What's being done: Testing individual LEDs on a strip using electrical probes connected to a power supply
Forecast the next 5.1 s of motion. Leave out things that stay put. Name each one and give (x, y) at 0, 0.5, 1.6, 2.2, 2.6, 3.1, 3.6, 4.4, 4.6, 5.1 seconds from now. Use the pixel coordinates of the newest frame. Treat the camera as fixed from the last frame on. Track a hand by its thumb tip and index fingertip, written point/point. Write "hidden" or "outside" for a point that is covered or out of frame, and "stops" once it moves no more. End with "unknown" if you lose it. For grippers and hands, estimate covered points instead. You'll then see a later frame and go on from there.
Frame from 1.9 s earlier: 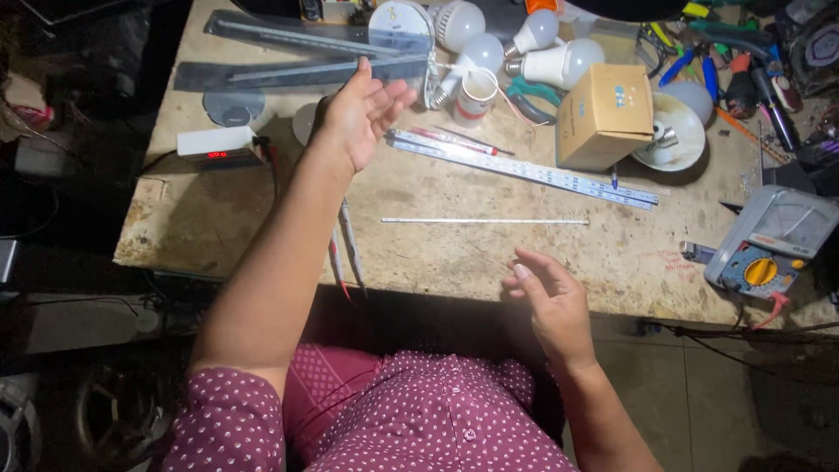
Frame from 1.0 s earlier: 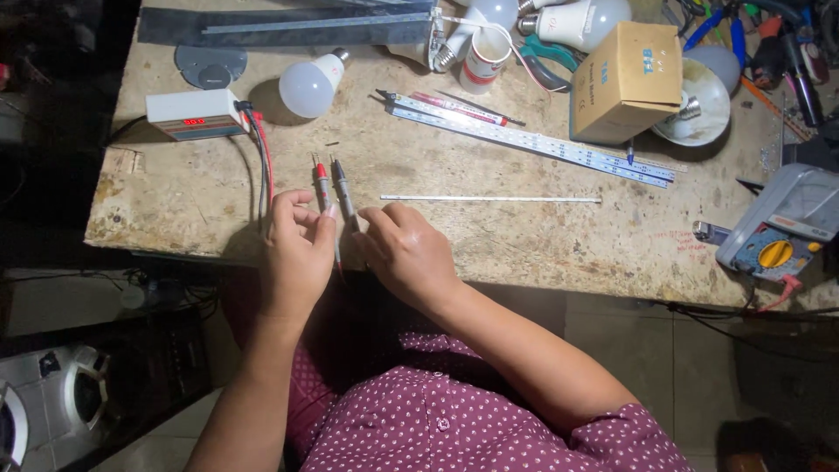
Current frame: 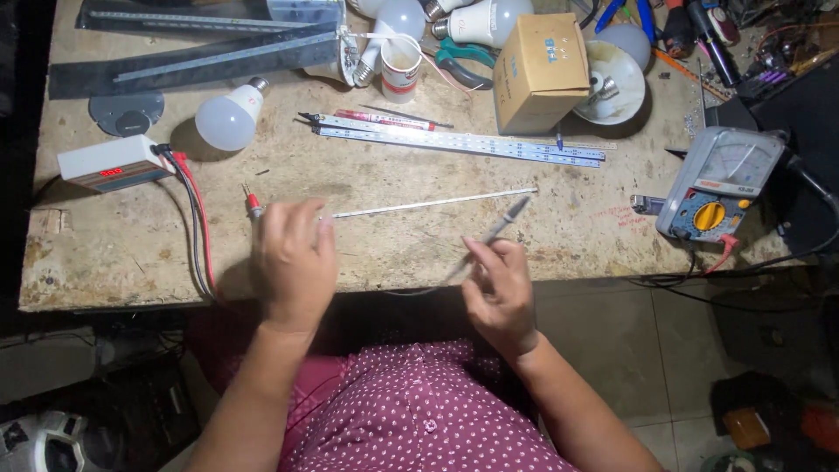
red-tipped grey test probe: (258, 218) (274, 232) (383, 237) stops
black-tipped grey test probe: (494, 229) (509, 229) (484, 231) (475, 232) stops
left hand: (325, 222)/(322, 205) (279, 250)/(257, 242) (394, 237)/(391, 222) (401, 234)/(397, 225) stops
right hand: (463, 272)/(461, 242) (500, 231)/(503, 212) (458, 219)/(461, 213) (449, 220)/(452, 213) stops

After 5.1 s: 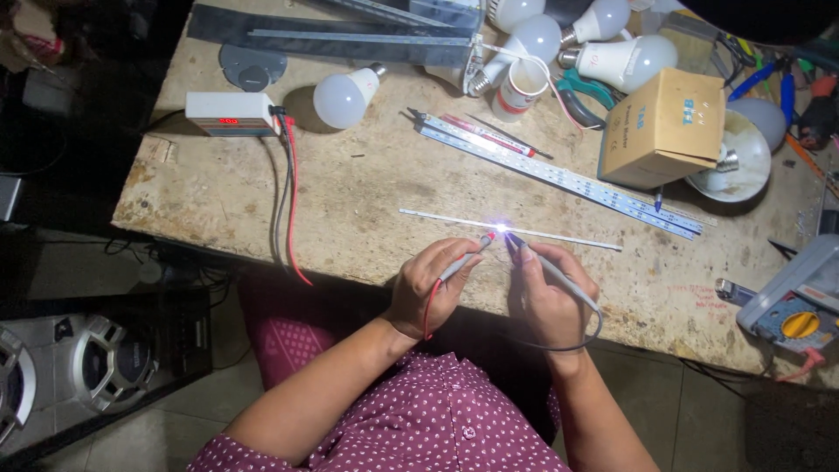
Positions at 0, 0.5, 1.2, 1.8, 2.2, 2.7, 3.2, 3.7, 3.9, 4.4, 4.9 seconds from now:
red-tipped grey test probe: (465, 257) (468, 258) (460, 249) (459, 248) (461, 250) (469, 248) (470, 246) (464, 227) stops
black-tipped grey test probe: (551, 269) (552, 268) (537, 259) (542, 244) (553, 259) (556, 256) stops
thin white LED strip: (510, 229) (510, 229) (498, 215) stops
left hand: (479, 257)/(479, 248) (481, 256)/(479, 248) (472, 248)/(471, 238) (471, 248)/(470, 238) (472, 249)/(471, 240) (481, 247)/(480, 238) (482, 247)/(481, 237) (474, 223)/(475, 221) stops
right hand: (527, 253)/(529, 247) (526, 251)/(529, 246) (513, 242)/(517, 236) (526, 226)/(531, 214) (524, 240)/(530, 233) (526, 240)/(529, 232) stops

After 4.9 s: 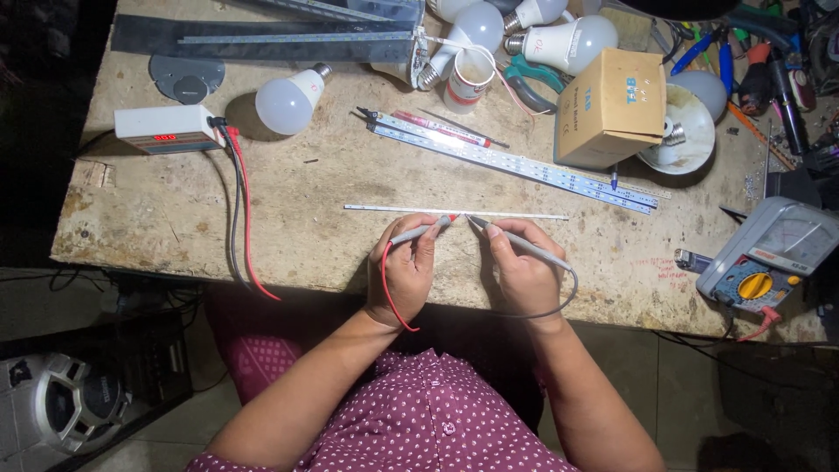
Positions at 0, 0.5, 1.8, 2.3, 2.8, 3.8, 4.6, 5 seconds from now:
red-tipped grey test probe: (423, 229) (421, 228) (423, 230) (427, 235) (419, 217) stops

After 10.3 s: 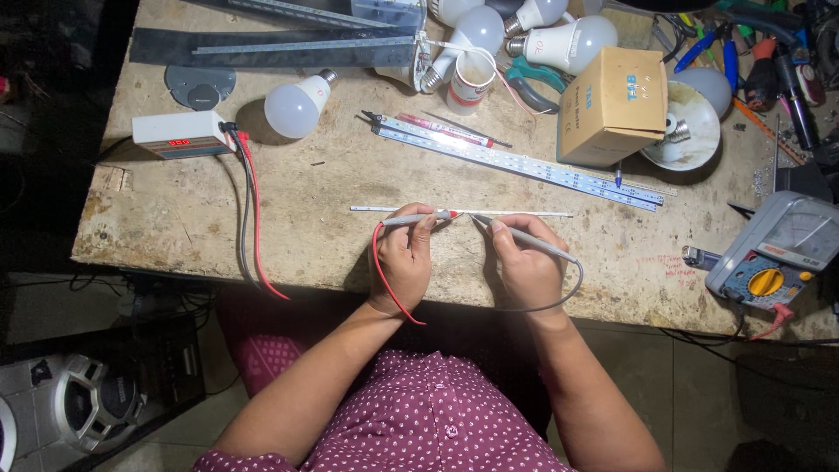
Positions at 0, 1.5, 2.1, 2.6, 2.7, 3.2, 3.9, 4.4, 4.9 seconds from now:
black-tipped grey test probe: (524, 237) (523, 238) (524, 238) (524, 238) (524, 237) (524, 240) (526, 240) (556, 240) (543, 240)
right hand: (496, 226)/(496, 223) (495, 227)/(495, 222) (496, 226)/(497, 222) (495, 226)/(496, 223) (496, 225)/(496, 222) (495, 226)/(495, 223) (499, 229)/(499, 226) (527, 225)/(529, 220) (514, 227)/(516, 223)

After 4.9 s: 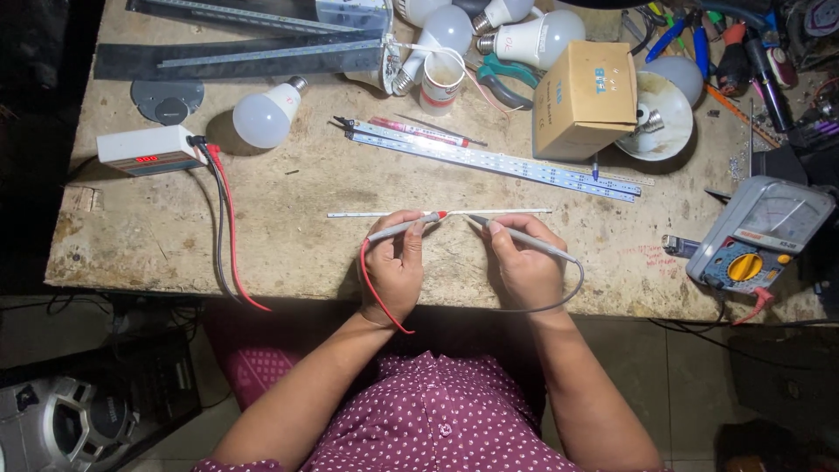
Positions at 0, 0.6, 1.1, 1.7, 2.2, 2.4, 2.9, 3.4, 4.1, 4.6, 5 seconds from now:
red-tipped grey test probe: (406, 226) (384, 217) (405, 222) stops
left hand: (417, 221)/(419, 219) (393, 209)/(398, 209) (419, 215)/(419, 216) (417, 214)/(417, 217) (416, 215)/(416, 219) (416, 215)/(417, 219) (417, 217)/(418, 219) (417, 219)/(417, 221) stops
right hand: (493, 226)/(494, 222) (488, 224)/(488, 219) (488, 225)/(488, 221) (489, 224)/(487, 221) (492, 222)/(490, 219) (491, 223)/(489, 220) (489, 226)/(490, 223) (489, 225)/(487, 222) (481, 224)/(481, 220) (477, 225)/(478, 219) (474, 226)/(475, 219)

